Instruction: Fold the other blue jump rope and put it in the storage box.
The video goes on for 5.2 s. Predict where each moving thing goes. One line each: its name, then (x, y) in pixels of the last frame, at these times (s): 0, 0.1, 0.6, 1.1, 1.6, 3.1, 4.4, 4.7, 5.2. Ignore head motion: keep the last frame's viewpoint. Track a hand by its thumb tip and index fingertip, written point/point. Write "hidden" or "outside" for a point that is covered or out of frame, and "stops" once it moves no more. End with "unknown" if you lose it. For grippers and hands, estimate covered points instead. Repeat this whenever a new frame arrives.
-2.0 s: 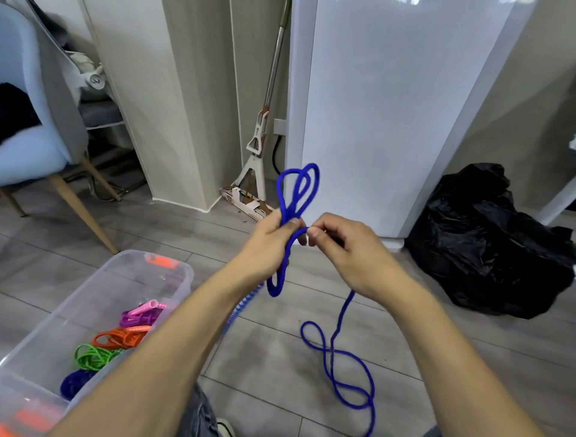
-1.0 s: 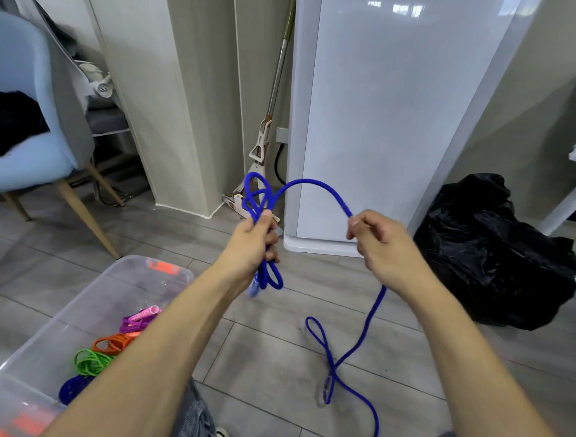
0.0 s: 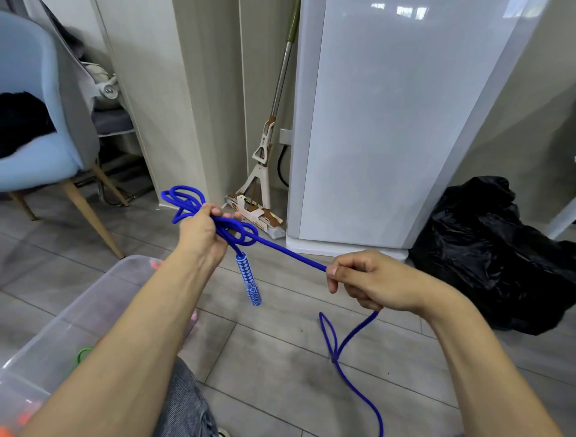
blue jump rope with patterned handles: (212, 219) (208, 220) (292, 233) (298, 249) (208, 214) (211, 221) (287, 233) (203, 217) (276, 239)
left hand: (212, 207)/(215, 209) (210, 207)/(211, 209) (300, 225)/(301, 240) (314, 248)/(318, 252) (216, 206)/(215, 204) (215, 208)/(210, 209) (290, 220)/(299, 236) (202, 208)/(207, 209) (287, 231)/(287, 234)
right hand: (326, 269)/(335, 292) (335, 266)/(342, 288) (320, 240)/(319, 255) (320, 243)/(324, 251) (357, 237)/(362, 257) (326, 270)/(339, 295) (328, 231)/(341, 257) (346, 247)/(357, 269) (337, 223)/(335, 242)

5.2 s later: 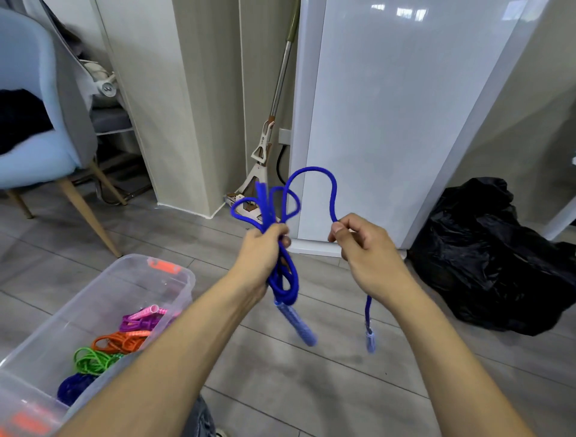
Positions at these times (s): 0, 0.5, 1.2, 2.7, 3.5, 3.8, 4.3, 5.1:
blue jump rope with patterned handles: (275, 239) (294, 244) (206, 204) (267, 223) (347, 256) (284, 228) (358, 305) (290, 238)
left hand: (285, 230)/(285, 234) (309, 235)/(311, 249) (214, 196)/(216, 205) (273, 217)/(278, 225) (327, 265)/(332, 264) (261, 241)/(260, 237) (338, 306)/(340, 297) (278, 252)/(275, 255)
right hand: (336, 223)/(333, 242) (302, 255)/(304, 269) (344, 259)/(351, 279) (361, 247)/(359, 259) (341, 238)/(343, 244) (299, 261)/(293, 280) (341, 257)/(356, 261) (311, 279)/(310, 292)

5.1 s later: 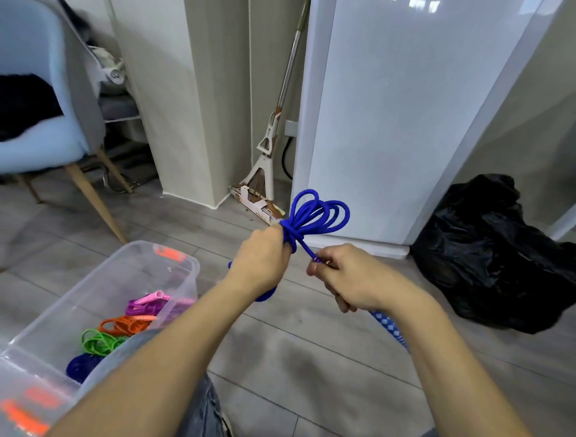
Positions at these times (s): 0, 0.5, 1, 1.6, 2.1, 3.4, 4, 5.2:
blue jump rope with patterned handles: (295, 227) (256, 226) (278, 230) (282, 217) (280, 207) (285, 209) (304, 219) (303, 220)
left hand: (283, 240)/(280, 243) (262, 226)/(269, 226) (289, 226)/(295, 231) (292, 215)/(301, 221) (289, 208)/(298, 214) (294, 210)/(303, 221) (312, 227)/(325, 238) (315, 226)/(325, 230)
right hand: (314, 267)/(313, 280) (332, 242)/(331, 249) (323, 211)/(330, 223) (347, 207)/(346, 221) (341, 204)/(344, 217) (316, 238)/(315, 249) (328, 241)/(328, 255) (315, 236)/(312, 246)

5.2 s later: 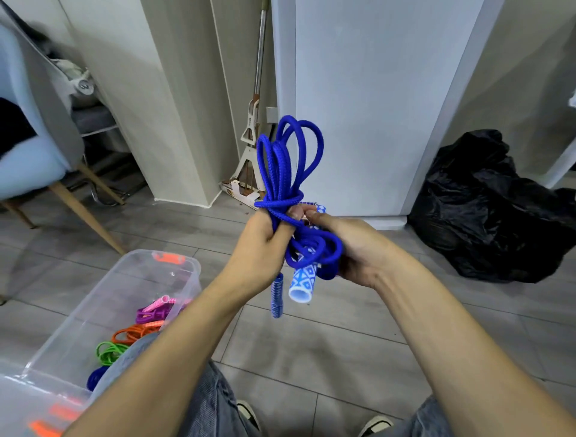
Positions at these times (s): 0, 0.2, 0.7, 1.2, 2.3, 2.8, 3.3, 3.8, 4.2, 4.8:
blue jump rope with patterned handles: (288, 203) (304, 216) (281, 205) (241, 200) (242, 206) (229, 208) (240, 207) (280, 209) (313, 218) (278, 240)
left hand: (299, 206)/(311, 209) (312, 220)/(317, 222) (291, 210)/(295, 209) (253, 198)/(256, 200) (254, 201)/(262, 207) (231, 202)/(237, 206) (241, 193)/(248, 195) (267, 210)/(286, 223) (250, 187)/(250, 188) (299, 237)/(296, 237)
right hand: (303, 217)/(301, 227) (317, 208)/(315, 228) (300, 205)/(309, 218) (279, 242)/(282, 225) (290, 234)/(301, 256) (269, 253)/(273, 275) (256, 282)/(261, 249) (304, 208)/(304, 228) (322, 211)/(324, 230) (328, 207)/(340, 230)

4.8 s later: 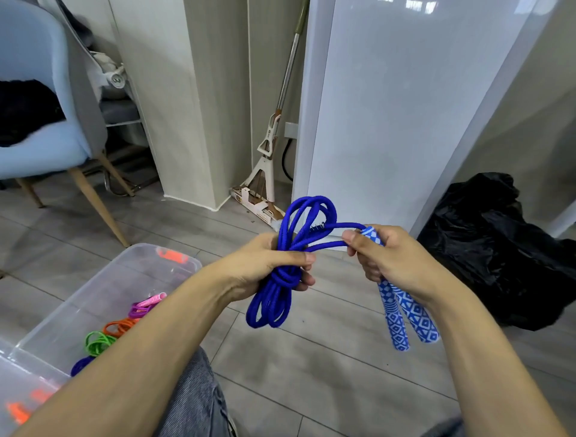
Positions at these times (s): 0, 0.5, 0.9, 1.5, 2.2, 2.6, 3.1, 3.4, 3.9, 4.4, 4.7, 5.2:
blue jump rope with patterned handles: (292, 254) (294, 243) (289, 235) (301, 253) (311, 271) (287, 251) (262, 216) (264, 221) (171, 257) (141, 255) (149, 268) (146, 270)
left hand: (313, 254)/(310, 254) (306, 245)/(309, 255) (294, 223)/(300, 233) (301, 247)/(310, 249) (326, 258)/(331, 249) (305, 238)/(306, 233) (290, 216)/(293, 206) (214, 216)/(192, 183) (164, 265)/(170, 237) (141, 275)/(139, 248) (146, 287)/(139, 259) (172, 302)/(173, 294)
right hand: (345, 229)/(354, 253) (376, 210)/(381, 233) (383, 205)/(387, 225) (347, 226)/(346, 219) (332, 223)/(315, 211) (303, 227)/(304, 210) (269, 268)/(271, 249) (292, 255)/(300, 237) (197, 267)/(196, 240) (154, 270)/(157, 247) (166, 280)/(163, 261) (171, 275)/(168, 264)

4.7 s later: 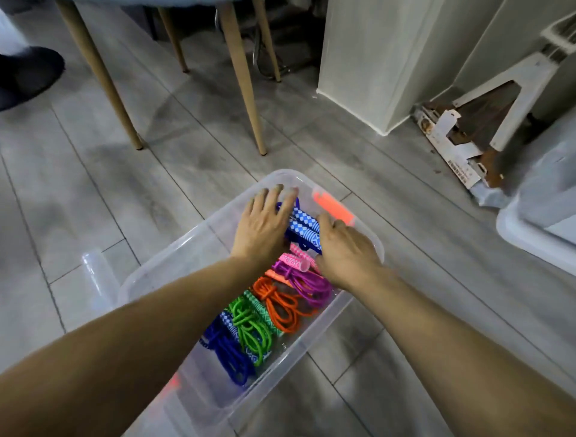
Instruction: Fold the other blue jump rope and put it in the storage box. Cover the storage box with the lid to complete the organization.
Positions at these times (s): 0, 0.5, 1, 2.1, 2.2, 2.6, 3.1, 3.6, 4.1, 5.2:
blue jump rope with patterned handles: (303, 227) (292, 219) (287, 242) (420, 328) stops
clear plastic storage box: (256, 297) (256, 297) (256, 297) (275, 279) (281, 280) (337, 286) (342, 291) (345, 295) (395, 310) outside
clear box lid with orange handle: (112, 302) (112, 302) (112, 302) (144, 378) (148, 377) (217, 305) (344, 293) (363, 300) (416, 315) outside
left hand: (287, 247)/(287, 199) (311, 274)/(311, 257) (298, 291)/(297, 272) (191, 360)/(151, 334) (193, 367)/(162, 339) (230, 353)/(211, 306) (328, 378)/(369, 362) (323, 361)/(334, 331) (305, 324)/(286, 294) (556, 362)/(514, 357)
right hand: (319, 252)/(322, 217) (323, 238)/(321, 217) (313, 251)/(306, 222) (406, 274)/(396, 240) (416, 283)/(415, 268) (478, 343)/(488, 342) (505, 350)/(499, 351) (492, 346)/(502, 331) (557, 406)/(562, 406) outside

